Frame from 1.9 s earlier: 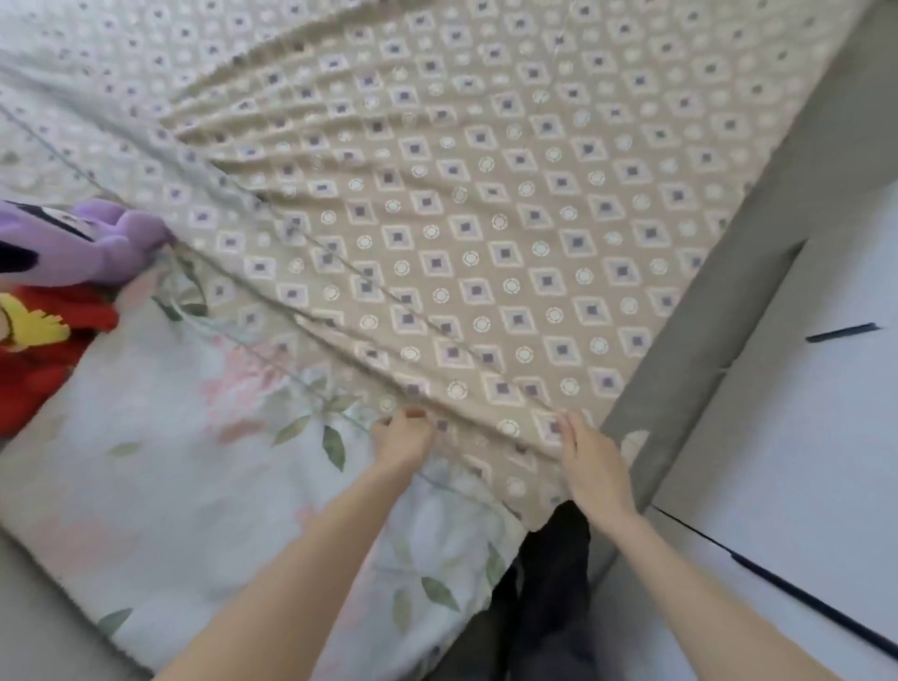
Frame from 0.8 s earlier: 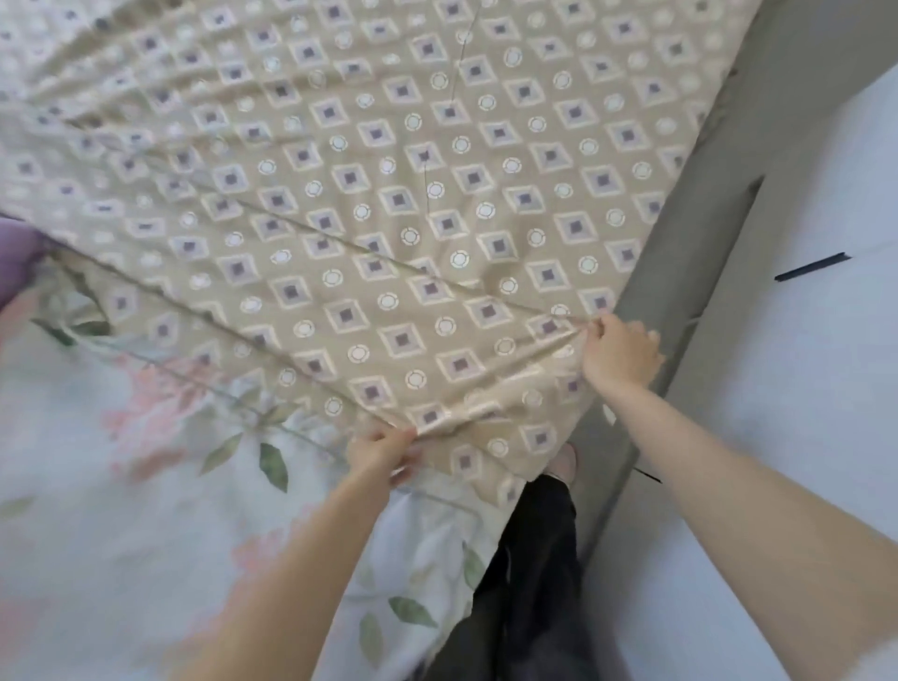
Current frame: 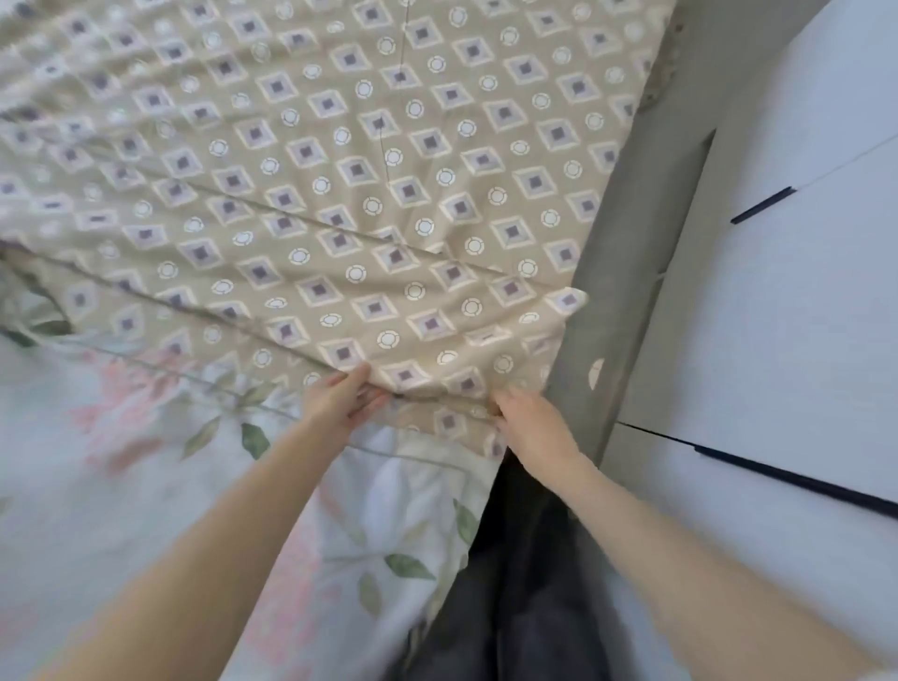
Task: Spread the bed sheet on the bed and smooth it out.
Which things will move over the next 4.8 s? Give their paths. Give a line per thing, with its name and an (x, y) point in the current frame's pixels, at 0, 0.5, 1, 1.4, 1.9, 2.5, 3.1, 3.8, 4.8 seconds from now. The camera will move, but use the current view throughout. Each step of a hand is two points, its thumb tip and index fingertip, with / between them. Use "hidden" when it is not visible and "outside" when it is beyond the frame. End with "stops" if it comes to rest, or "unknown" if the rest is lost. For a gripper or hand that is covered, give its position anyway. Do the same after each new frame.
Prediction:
beige diamond-patterned bed sheet: (344, 183) (356, 176) (361, 149) (359, 169) (348, 193) (352, 210) (351, 214) (341, 194) (351, 209)
left hand: (369, 366)/(373, 371) (401, 371)/(398, 378) (428, 368)/(424, 376) (437, 401)/(434, 411) (424, 405)/(419, 413) (452, 418)/(446, 424) (450, 422)/(442, 424) (450, 419)/(441, 425) (492, 455)/(492, 465)
right hand: (502, 408)/(496, 402) (532, 412)/(536, 363) (565, 381)/(534, 367) (564, 399)/(534, 384) (532, 462)/(533, 427) (548, 349)/(549, 326) (521, 304)/(523, 297) (484, 329)/(483, 315) (553, 322)/(559, 302)

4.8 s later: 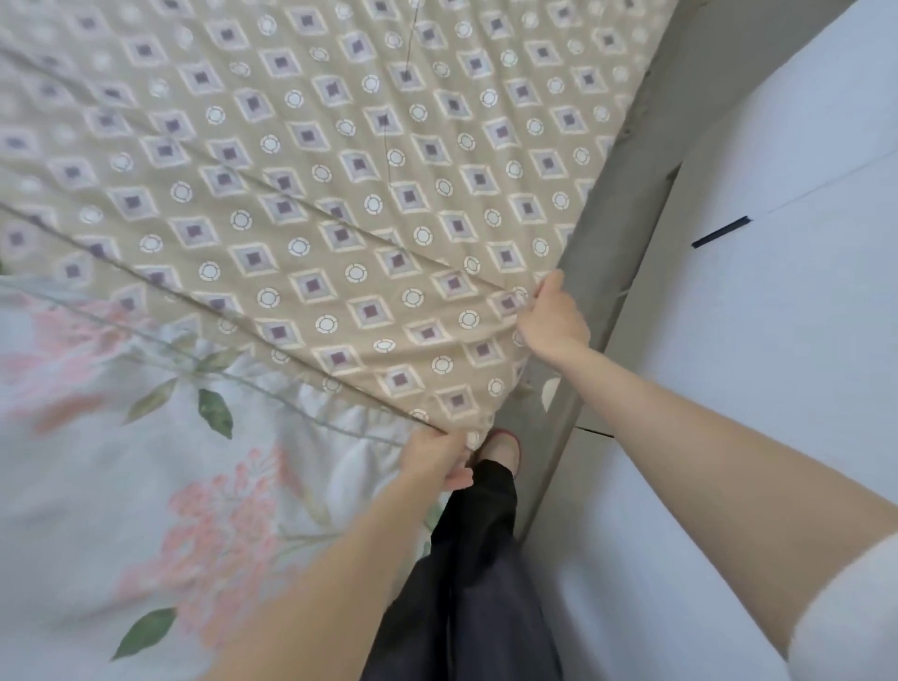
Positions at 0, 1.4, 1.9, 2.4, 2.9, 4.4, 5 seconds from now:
beige diamond-patterned bed sheet: (344, 168) outside outside outside outside outside (335, 21)
right hand: (536, 308)/(542, 291) outside outside (459, 4)/(435, 2) (448, 46)/(437, 53) (459, 50)/(452, 60) (496, 145)/(471, 135)

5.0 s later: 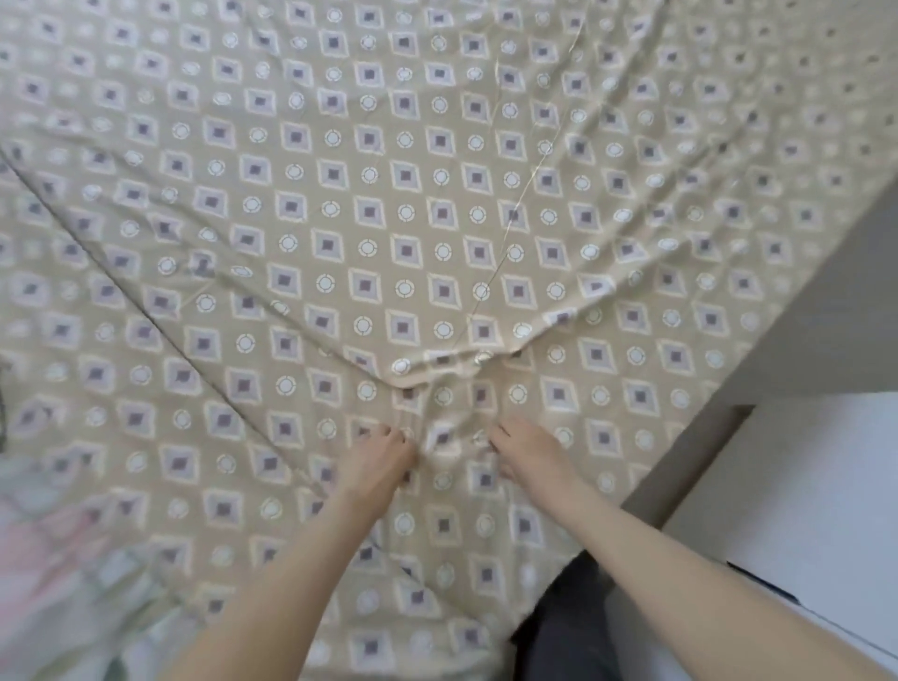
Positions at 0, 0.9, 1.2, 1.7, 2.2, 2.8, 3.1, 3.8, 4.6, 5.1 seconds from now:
beige diamond-patterned bed sheet: (407, 246) (408, 304) (403, 315) (390, 317) (378, 343) (375, 365) (371, 356) (381, 367) (438, 299) (475, 280)
left hand: (392, 458)/(405, 445) (389, 537)/(414, 512) (394, 540)/(413, 525) (436, 642)/(442, 588) (424, 615)/(445, 594) (424, 631)/(454, 606) (428, 631)/(444, 623) (426, 593)/(439, 573) (545, 431)/(568, 396) (587, 402)/(617, 369)
right hand: (511, 455)/(491, 429) (520, 559)/(501, 535) (535, 567)/(517, 557) (528, 634)/(512, 595) (536, 638)/(522, 632) (481, 671)/(476, 637) (462, 674)/(481, 680) (501, 658)/(505, 650) (659, 480)/(639, 483) (655, 482)/(636, 492)

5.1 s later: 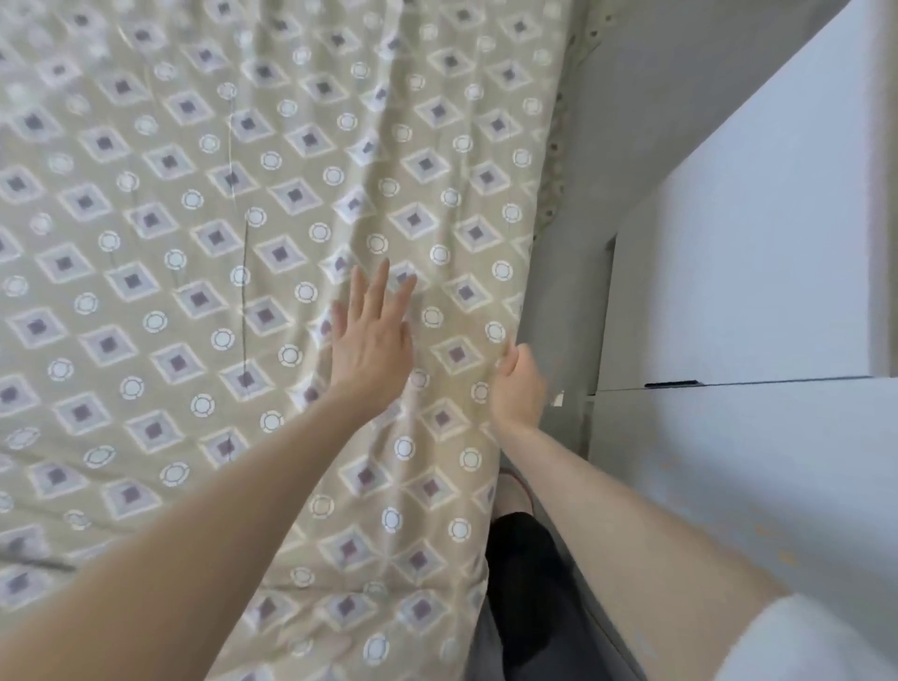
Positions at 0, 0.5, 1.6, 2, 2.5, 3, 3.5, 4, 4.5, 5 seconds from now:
beige diamond-patterned bed sheet: (260, 267) (289, 211) (299, 292) (111, 105) stops
left hand: (398, 319)/(409, 269) (416, 261)/(425, 215) (443, 384)/(442, 336) (430, 406)/(442, 356) (364, 68)/(388, 15) unknown
right hand: (521, 353)/(509, 373) (540, 232)/(529, 254) (518, 375)/(497, 382) (530, 381)/(528, 402) (711, 102)/(691, 85) outside outside outside outside outside

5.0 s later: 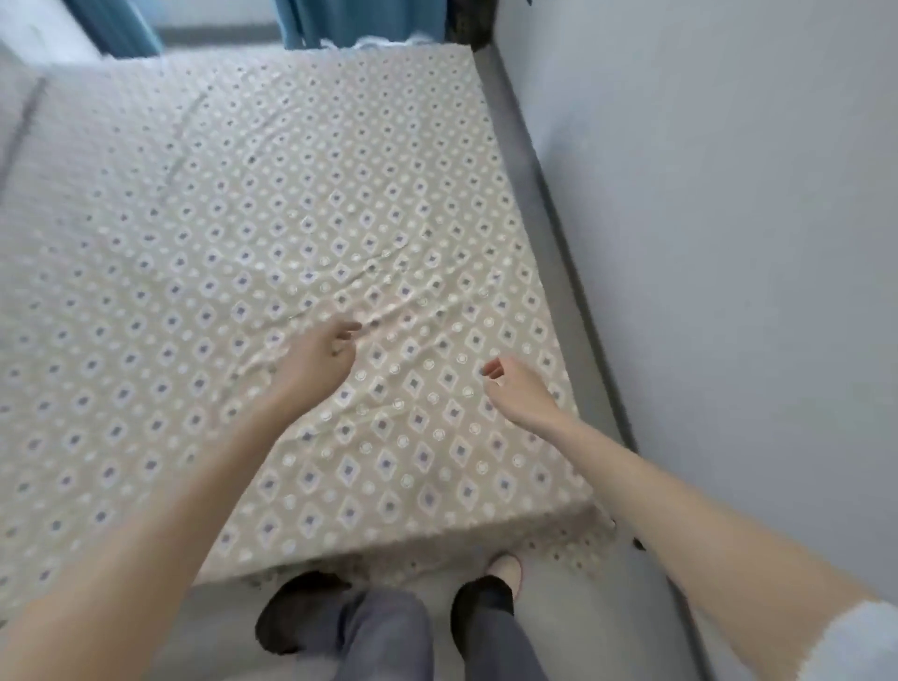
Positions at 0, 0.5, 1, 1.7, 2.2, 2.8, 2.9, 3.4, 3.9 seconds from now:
beige diamond-patterned bed sheet: (274, 295) (274, 295) (274, 295) (346, 410) (373, 425) (376, 419) (378, 418) (397, 425) (372, 406)
left hand: (348, 338)/(359, 319) (344, 451)/(347, 432) (397, 520)/(394, 499) (401, 528)/(400, 522) (414, 535)/(418, 529) (451, 536)/(448, 517) (460, 535)/(457, 518) (462, 526)/(473, 517) (475, 526)/(473, 509)
right hand: (490, 380)/(481, 372) (465, 437)/(456, 431) (458, 510)/(445, 486) (461, 499)/(456, 500) (494, 514)/(489, 516) (540, 513)/(509, 496) (555, 506)/(531, 497) (566, 497)/(554, 505) (541, 499)/(534, 495)

